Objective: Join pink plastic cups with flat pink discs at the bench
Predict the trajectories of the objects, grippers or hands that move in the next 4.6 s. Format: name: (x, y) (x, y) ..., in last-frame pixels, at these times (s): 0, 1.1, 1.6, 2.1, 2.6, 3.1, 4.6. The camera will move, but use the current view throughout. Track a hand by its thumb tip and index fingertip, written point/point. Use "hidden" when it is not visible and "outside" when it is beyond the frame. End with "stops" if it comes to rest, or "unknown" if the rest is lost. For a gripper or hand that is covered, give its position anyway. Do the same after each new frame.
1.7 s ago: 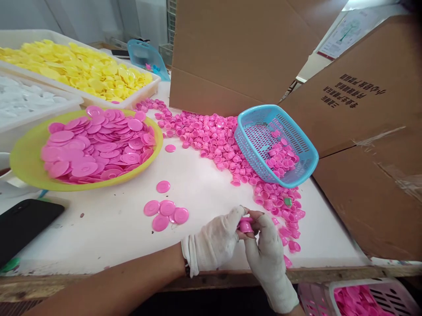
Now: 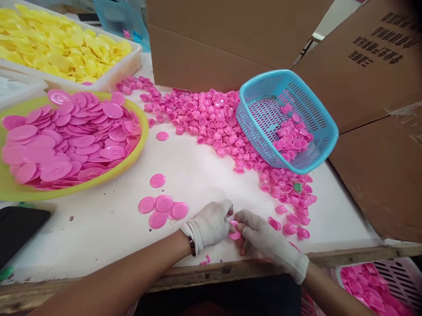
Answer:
flat pink disc: (179, 210) (182, 212) (195, 212) (233, 218) (234, 223) (232, 217) (231, 218)
small pink cup: hidden hidden (230, 220) (236, 227) (233, 225) stops
left hand: (230, 227)/(232, 219) (178, 219)/(180, 216) (189, 215)/(194, 207) (237, 221)/(233, 215) (231, 220)/(230, 218) (231, 221)/(230, 213) (232, 218)/(233, 217)
right hand: (234, 225)/(235, 227) (267, 189)/(268, 190) (239, 226)/(232, 220) (234, 218)/(236, 220) (233, 217)/(235, 220) (231, 217)/(235, 221) (228, 214)/(229, 221)

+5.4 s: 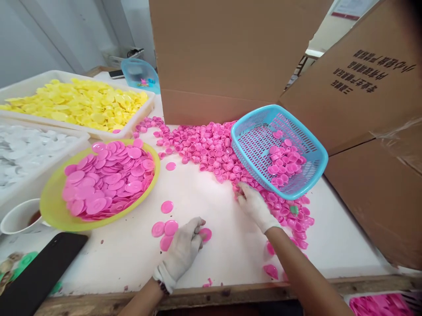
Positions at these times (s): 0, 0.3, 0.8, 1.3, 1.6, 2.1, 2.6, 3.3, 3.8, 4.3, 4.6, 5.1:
flat pink disc: (205, 234) (218, 231) (243, 227) (242, 218) (239, 222) (238, 222) (240, 219) (245, 254) (250, 245) hidden hidden hidden
small pink cup: hidden (240, 217) (241, 221) (243, 226) (241, 229) (241, 228) (240, 227) (245, 247) (250, 239) hidden hidden hidden
flat pink disc: (167, 207) (167, 207) (167, 207) (167, 207) (167, 207) (167, 207) (167, 207) (167, 207) (167, 207) (168, 205) (215, 217) (225, 219)
small pink cup: hidden (237, 208) (239, 205) (239, 205) (239, 205) (239, 205) (239, 205) (239, 205) (239, 205) (238, 204) (236, 212) (242, 224)
left hand: (203, 234)/(206, 230) (221, 227)/(217, 227) (240, 223)/(237, 226) (240, 217)/(240, 217) (237, 224)/(237, 223) (237, 224)/(239, 219) (237, 226)/(238, 218) (244, 255)/(251, 251) (245, 253)/(244, 234) (170, 206)/(171, 208) (219, 216)/(215, 214) (231, 219)/(229, 216)
right hand: (240, 196)/(236, 189) (247, 222)/(237, 212) (244, 227)/(246, 232) (246, 221)/(241, 217) (238, 221)/(239, 222) (237, 220)/(240, 220) (235, 222)/(241, 220) (255, 251)/(247, 238) (263, 243)/(259, 239) (243, 207)/(237, 203) (237, 215)/(233, 213) (248, 220)/(236, 215)

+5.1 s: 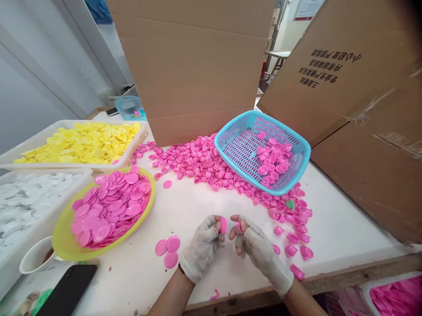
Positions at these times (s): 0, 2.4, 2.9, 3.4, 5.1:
flat pink disc: (223, 226) hidden hidden (237, 229) (226, 250)
small pink cup: (239, 227) hidden hidden (240, 230) (222, 252)

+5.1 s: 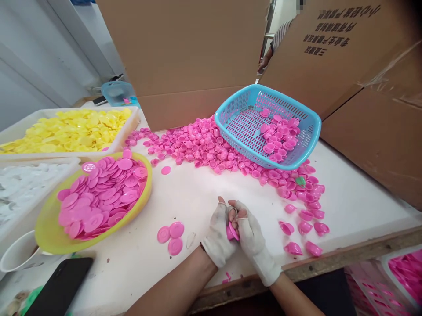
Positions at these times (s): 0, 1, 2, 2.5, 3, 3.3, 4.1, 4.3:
flat pink disc: hidden hidden (246, 209) (235, 219) (234, 223) (239, 223) (223, 236) (223, 233)
small pink cup: hidden hidden hidden (241, 217) (238, 222) (243, 221) (226, 232) (226, 229)
left hand: (220, 195)/(231, 217) (220, 194)/(233, 218) (244, 204)/(242, 205) (232, 200)/(243, 207) (229, 202)/(238, 214) (227, 198)/(245, 209) (213, 197)/(223, 219) (215, 199)/(224, 219)
right hand: (240, 209)/(230, 203) (228, 234)/(222, 216) (274, 181)/(269, 182) (249, 220)/(243, 218) (244, 227)/(236, 226) (243, 229)/(243, 218) (233, 239)/(225, 216) (231, 239)/(226, 215)

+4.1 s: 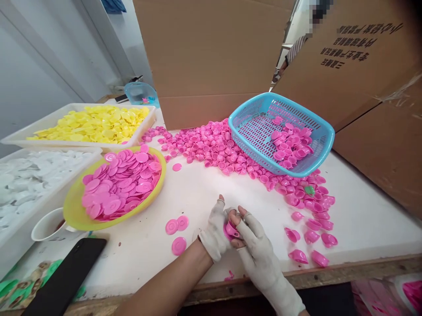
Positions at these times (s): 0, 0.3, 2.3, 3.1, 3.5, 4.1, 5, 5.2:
small pink cup: (233, 229) (233, 226) (231, 228) (226, 224) (230, 223) hidden hidden hidden
flat pink disc: (182, 223) (182, 223) (182, 223) (182, 223) (182, 223) (204, 220) (245, 213) (241, 215)
small pink cup: hidden hidden hidden hidden hidden hidden (254, 216) (246, 221)
right hand: (239, 237)/(233, 214) (237, 237)/(234, 213) (235, 241)/(234, 221) (246, 236)/(248, 217) (245, 232)/(245, 214) (319, 155)/(330, 130) (258, 214)/(256, 218) (253, 219)/(250, 220)

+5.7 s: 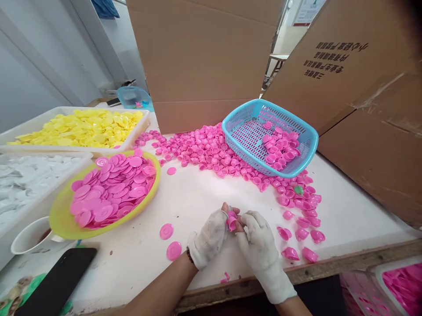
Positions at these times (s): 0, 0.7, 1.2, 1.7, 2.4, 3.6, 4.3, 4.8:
flat pink disc: (231, 216) (236, 225) (234, 235) (234, 233) (231, 249) (222, 239) (222, 237) (217, 234)
small pink cup: (231, 224) (238, 234) (235, 243) (233, 241) (233, 245) (223, 242) (224, 235) (220, 231)
left hand: (227, 203)/(239, 213) (236, 225)/(235, 225) (230, 220)/(229, 235) (227, 225)/(226, 236) (234, 215)/(236, 239) (218, 205)/(224, 237) unknown
right hand: (239, 223)/(238, 225) (240, 233)/(240, 224) (239, 241)/(231, 235) (236, 240)/(234, 235) (235, 240)/(231, 260) (225, 249)/(223, 242) (223, 241)/(224, 229) (223, 243)/(224, 233)

